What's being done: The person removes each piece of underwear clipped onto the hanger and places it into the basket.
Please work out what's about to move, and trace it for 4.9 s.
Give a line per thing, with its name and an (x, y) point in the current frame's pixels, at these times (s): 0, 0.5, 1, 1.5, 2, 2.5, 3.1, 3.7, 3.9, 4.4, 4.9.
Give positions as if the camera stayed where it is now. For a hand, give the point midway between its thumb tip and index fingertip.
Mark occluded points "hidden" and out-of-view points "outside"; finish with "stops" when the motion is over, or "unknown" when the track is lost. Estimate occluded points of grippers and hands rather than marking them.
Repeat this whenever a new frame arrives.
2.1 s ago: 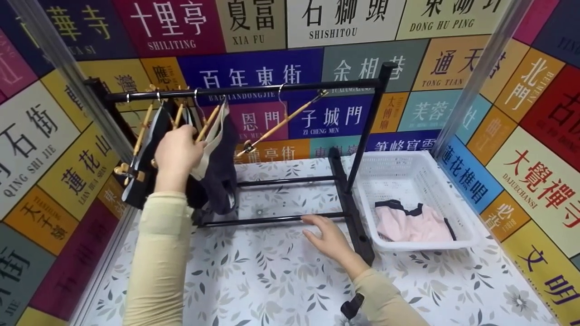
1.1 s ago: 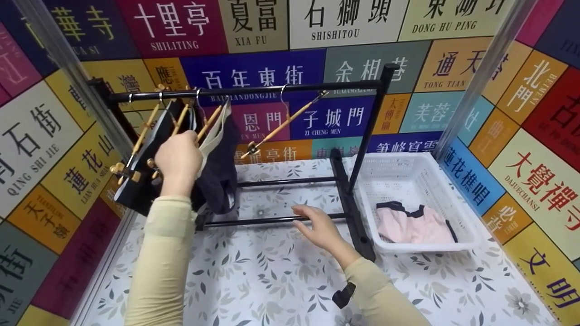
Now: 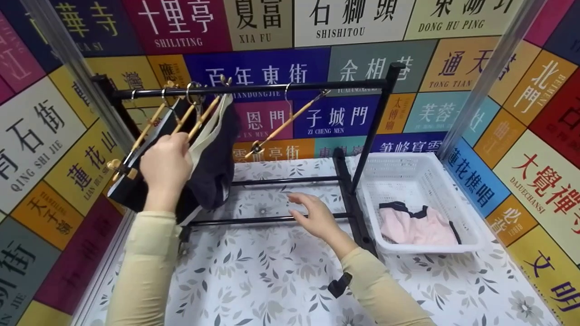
wooden clip hanger: (198, 124) (198, 143) (224, 179) (250, 202) (259, 215) (268, 209) (284, 198) (298, 195) (299, 200) (302, 209) (302, 214)
navy underwear with cream waistband: (211, 162) (214, 175) (232, 204) (252, 224) (259, 235) (266, 232) (286, 222) (300, 218) (302, 222) (303, 232) (304, 235)
left hand: (191, 139) (190, 156) (214, 191) (234, 210) (242, 218) (245, 212) (259, 199) (272, 193) (275, 198) (277, 206) (279, 209)
right hand: (294, 198) (295, 198) (297, 188) (304, 183) (309, 190) (321, 190) (342, 183) (356, 182) (356, 187) (354, 198) (354, 204)

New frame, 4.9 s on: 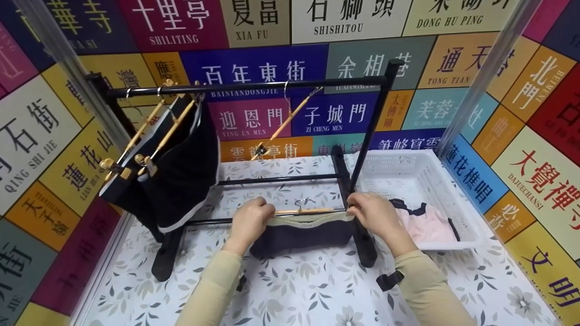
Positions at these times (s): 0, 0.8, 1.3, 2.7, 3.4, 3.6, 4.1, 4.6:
right hand: (353, 202) (353, 201) (353, 201) (354, 196) (348, 194) (341, 196) (332, 201) (332, 205)

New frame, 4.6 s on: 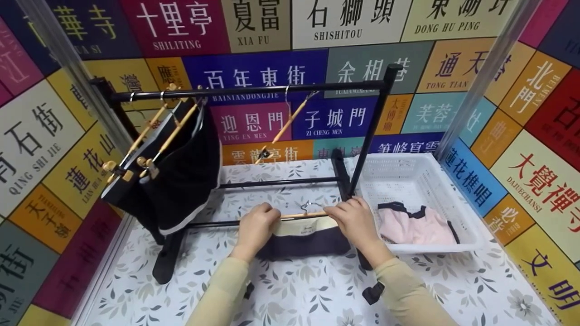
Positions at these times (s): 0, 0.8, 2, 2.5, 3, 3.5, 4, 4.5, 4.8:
right hand: (333, 207) (335, 208) (339, 217) (340, 212) (340, 209) (339, 209) (340, 214) stops

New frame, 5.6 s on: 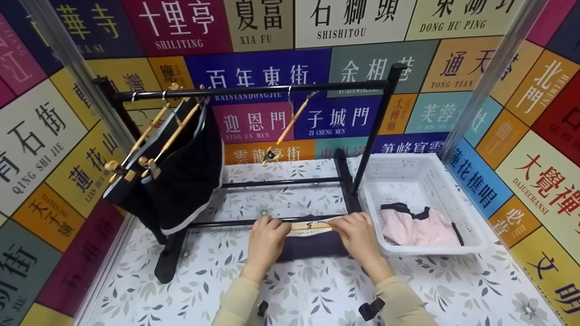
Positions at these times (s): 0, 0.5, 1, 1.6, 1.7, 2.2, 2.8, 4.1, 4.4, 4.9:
wooden clip hanger: (309, 225) (308, 225) (307, 225) (301, 224) (298, 224) (281, 226) (271, 220) stops
navy underwear with cream waistband: (310, 243) (309, 243) (308, 242) (305, 243) (303, 243) (297, 243) (296, 241) (292, 244) (289, 245) (287, 244)
left hand: (293, 222) (289, 223) (292, 223) (286, 221) (284, 221) (268, 223) (258, 222) stops
right hand: (335, 221) (333, 220) (334, 221) (334, 219) (335, 219) (333, 223) (327, 231) (327, 237) stops

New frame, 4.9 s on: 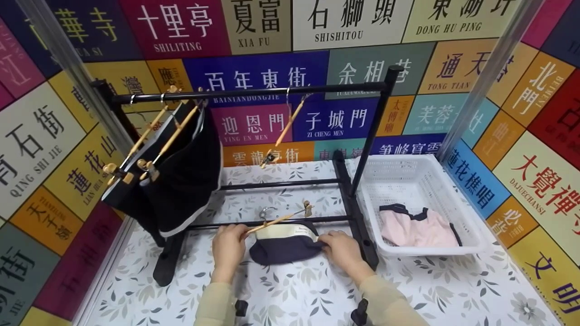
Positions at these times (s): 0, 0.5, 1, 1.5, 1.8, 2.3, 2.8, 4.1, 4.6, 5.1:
wooden clip hanger: (266, 224) (263, 224) (261, 225) (262, 225) (260, 227) (248, 230) (240, 229) (239, 230) (236, 225) (233, 218)
navy underwear with cream waistband: (285, 245) (286, 244) (302, 241) (339, 221) (364, 206) (411, 189) (417, 198) (408, 221) (408, 227) (406, 228)
left hand: (254, 226) (251, 226) (250, 227) (251, 227) (248, 230) (237, 235) (228, 235) (227, 235) (224, 230) (224, 223)
right hand: (326, 239) (326, 231) (334, 213) (357, 186) (386, 166) (440, 148) (449, 159) (423, 190) (414, 208) (412, 219)

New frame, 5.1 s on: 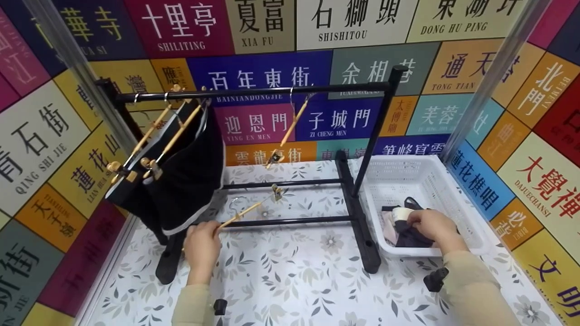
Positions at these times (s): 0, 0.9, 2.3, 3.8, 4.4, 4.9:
wooden clip hanger: (236, 217) (232, 195) (229, 159) (235, 121) (239, 118) (245, 119)
left hand: (226, 222) (220, 201) (215, 164) (223, 129) (228, 125) (234, 128)
right hand: (415, 220) (410, 224) (411, 212) (382, 210) (361, 210) (342, 213)

